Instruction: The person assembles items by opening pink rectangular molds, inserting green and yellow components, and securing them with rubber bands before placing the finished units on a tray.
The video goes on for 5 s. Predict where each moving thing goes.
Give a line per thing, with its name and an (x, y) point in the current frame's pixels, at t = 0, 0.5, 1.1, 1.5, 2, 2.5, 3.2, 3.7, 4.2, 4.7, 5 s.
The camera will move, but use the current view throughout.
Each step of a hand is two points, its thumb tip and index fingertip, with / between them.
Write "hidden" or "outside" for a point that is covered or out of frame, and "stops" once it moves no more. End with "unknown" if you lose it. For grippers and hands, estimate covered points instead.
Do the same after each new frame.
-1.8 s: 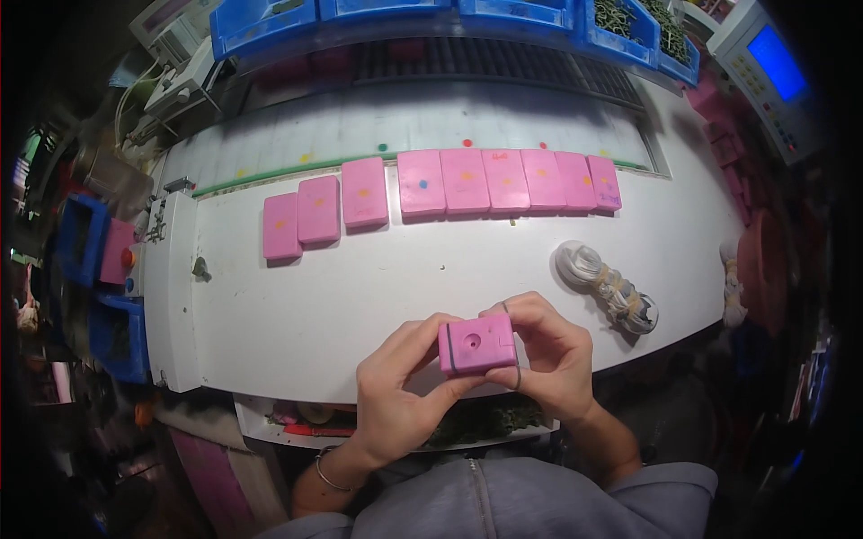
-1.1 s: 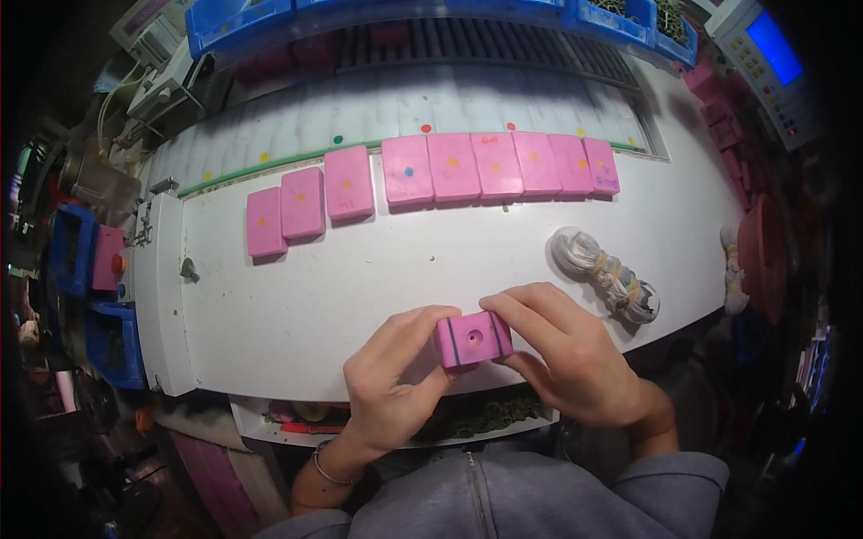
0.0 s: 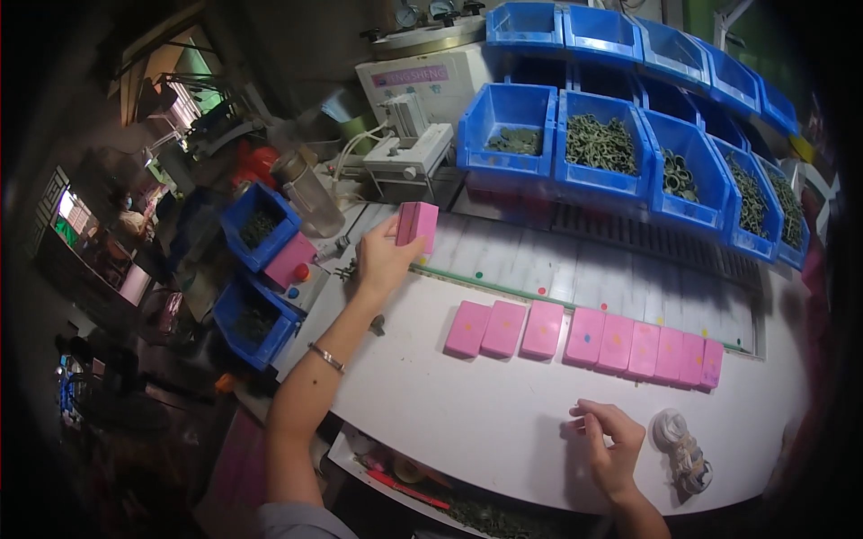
pink mold with two rubber bands and a hole: (418, 229) (411, 204) (402, 205) hidden hidden hidden hidden hidden hidden hidden hidden
banded pink mold with a yellow mark: hidden hidden hidden hidden hidden (305, 453) (457, 359) (456, 363) (473, 360) (478, 389) (463, 397)
plain square pink mold: hidden hidden hidden hidden hidden (338, 477) (496, 404) (510, 423) (492, 426) (500, 423) (491, 431)
left hand: (425, 240)/(415, 219) (413, 207)/(401, 206) (355, 252)/(353, 240) (192, 435)/(185, 427) (264, 528)/(255, 530) (353, 486)/(320, 443) (501, 426)/(510, 380) (513, 446)/(514, 392) (489, 372)/(461, 315) (508, 430)/(471, 356) (499, 446)/(462, 370)
right hand: (591, 416)/(581, 404) (578, 420)/(567, 414) (567, 430)/(556, 426) (564, 448)/(553, 443) (564, 451)/(554, 444) (560, 451)/(550, 444) (556, 453)/(547, 443) stops

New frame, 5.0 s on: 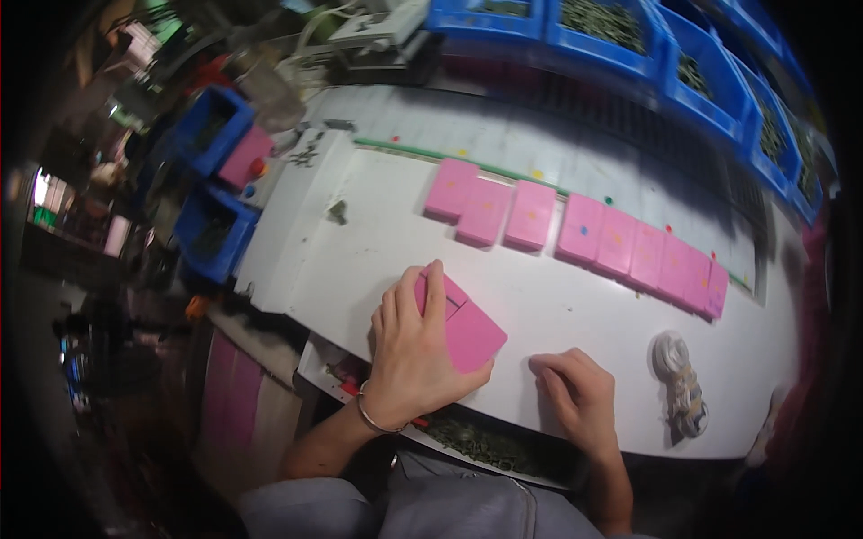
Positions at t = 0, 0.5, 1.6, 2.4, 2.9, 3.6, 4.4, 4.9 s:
banded pink mold with a yellow mark: (440, 295) (232, 419) hidden hidden hidden hidden hidden hidden
plain square pink mold: (473, 337) (252, 422) hidden hidden hidden hidden hidden hidden
stack of pink molds: (485, 75) (485, 75) (485, 75) (508, 94) (518, 96) (575, 106) (589, 108) (577, 107)
left hand: (482, 355)/(437, 261) (251, 422)/(221, 412) (239, 350)/(206, 337) (493, 86)/(477, 76) (504, 59)/(487, 43) (546, 78)/(535, 66) (545, 101)/(542, 61) (558, 128)/(547, 80)
right hand: (547, 373)/(538, 363) (548, 374)/(537, 370) (558, 374)/(548, 366) (537, 383)/(529, 367) (635, 293)/(625, 280) (606, 111)/(607, 90) (602, 113)/(600, 80) (599, 138)/(594, 89)

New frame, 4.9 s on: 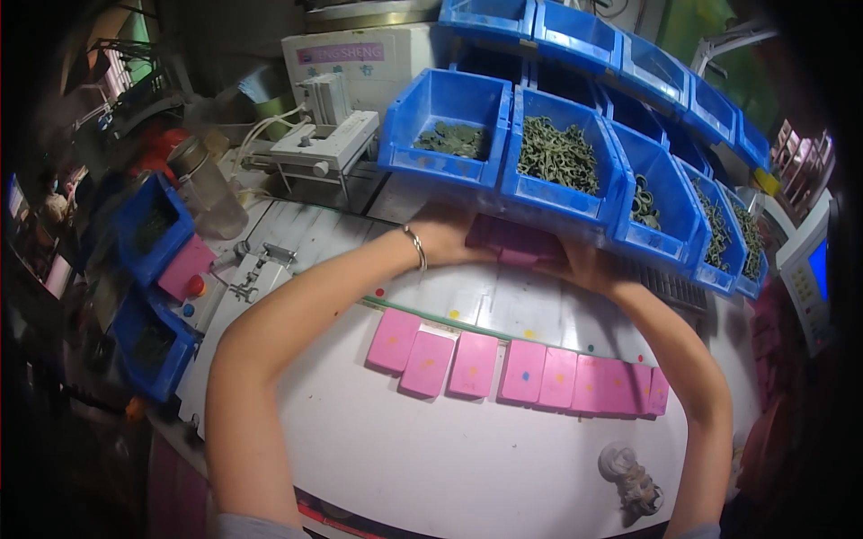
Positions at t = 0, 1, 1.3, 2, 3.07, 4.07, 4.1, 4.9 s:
stack of pink molds: (518, 243) outside outside outside outside outside outside hidden
pink rectangular mold with a yellow dot: (394, 340) (394, 340) (394, 340) (394, 340) (394, 340) (394, 340) (394, 340) (391, 315)
pink rectangular mold with a yellow dot: (429, 362) (429, 362) (429, 362) (429, 362) (429, 362) (429, 362) (429, 362) (428, 335)
left hand: (497, 262)/(488, 208) outside/(191, 534) outside outside outside outside unknown
right hand: (537, 269)/(535, 217) (241, 531)/(195, 505) (256, 538)/(211, 515) (255, 535)/(208, 504) (241, 533)/(212, 503) outside/(317, 526) outside/(335, 526) (484, 456)/(485, 447)

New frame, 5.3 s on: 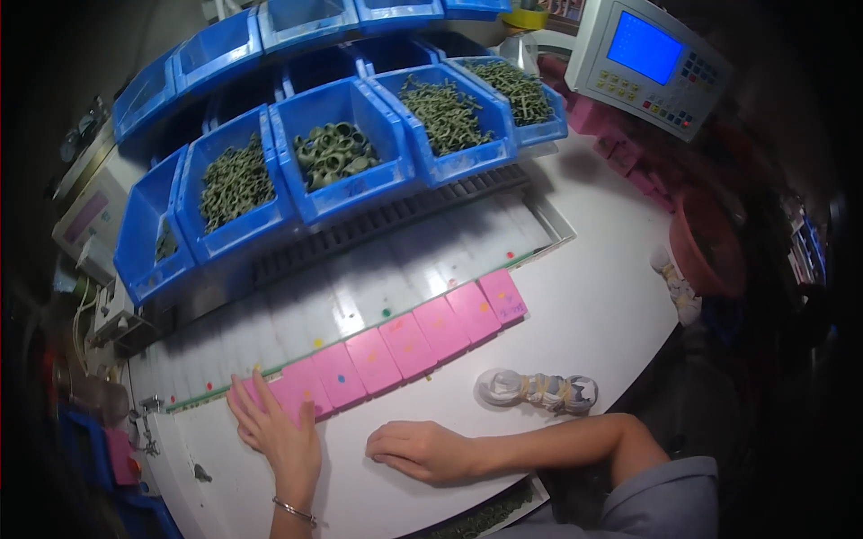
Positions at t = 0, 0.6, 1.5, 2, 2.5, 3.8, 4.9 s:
left hand: (308, 401)/(253, 375) (301, 397)/(249, 379) (301, 398)/(258, 378) (292, 402)/(255, 376) (281, 392)/(250, 369) (277, 393)/(244, 368) (421, 433)/(443, 370)
right hand: (383, 461)/(375, 454) (381, 469)/(373, 462) (382, 472)/(373, 467) (401, 438)/(391, 430) (677, 121)/(697, 112) (518, 287)/(523, 245) (727, 428)/(725, 433)

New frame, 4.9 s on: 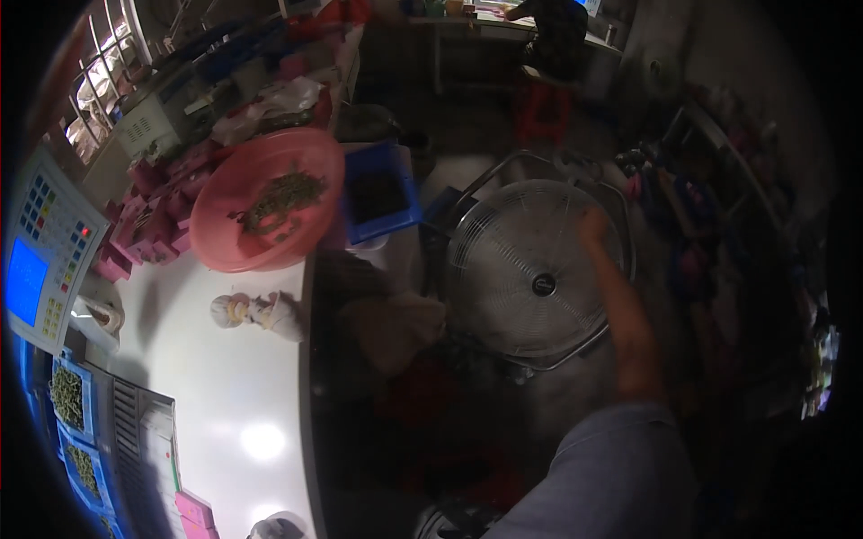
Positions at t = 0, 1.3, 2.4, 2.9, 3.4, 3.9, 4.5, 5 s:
pink mold with purple writing and yellow interior: (194, 511) (194, 511) (194, 511) outside outside outside stops
left hand: outside outside/(248, 534) outside outside outside outside outside outside
right hand: (575, 211)/(580, 214) (591, 169)/(601, 158) (219, 482)/(186, 472) outside/(173, 528) outside outside outside outside

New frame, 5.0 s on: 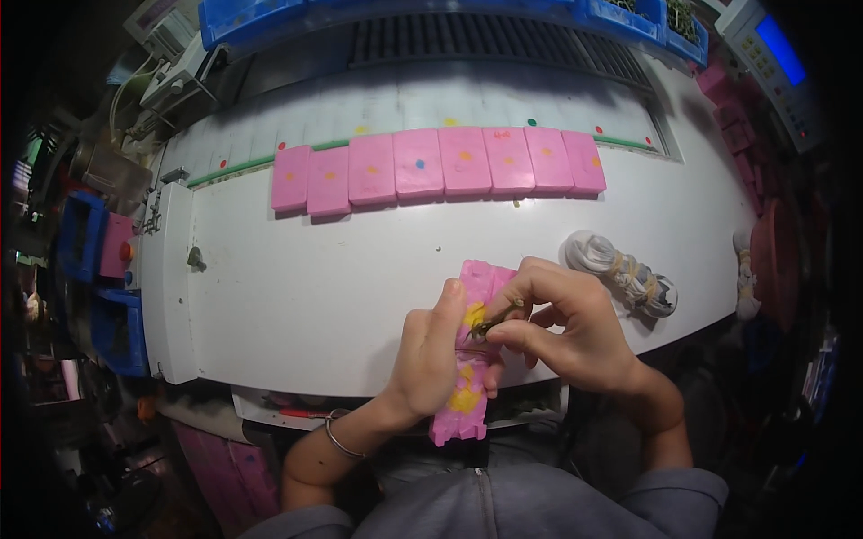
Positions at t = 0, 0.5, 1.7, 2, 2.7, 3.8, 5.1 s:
pink mold with purple writing and yellow interior: (472, 350) (476, 351) (483, 400) (452, 384) (415, 320) (479, 314) (474, 323)
small green wax piece with a stem: (488, 325) (537, 344) (493, 363) (464, 349) hidden hidden hidden
tied white cloth powder pouch: (620, 272) (620, 272) (620, 272) (620, 272) hidden (574, 292) (512, 307)
left hand: (449, 276)/(504, 343) (447, 267)/(516, 313) (503, 367)/(502, 355) (478, 356)/(482, 342) (315, 256)/(401, 237) (434, 264)/(490, 268) (452, 268)/(482, 252)
right hand: (498, 330)/(506, 320) (530, 346)/(531, 328) (530, 360)/(536, 347) (506, 368)/(516, 385) (388, 128)/(374, 145) (583, 334)/(571, 280) (537, 349)/(501, 298)

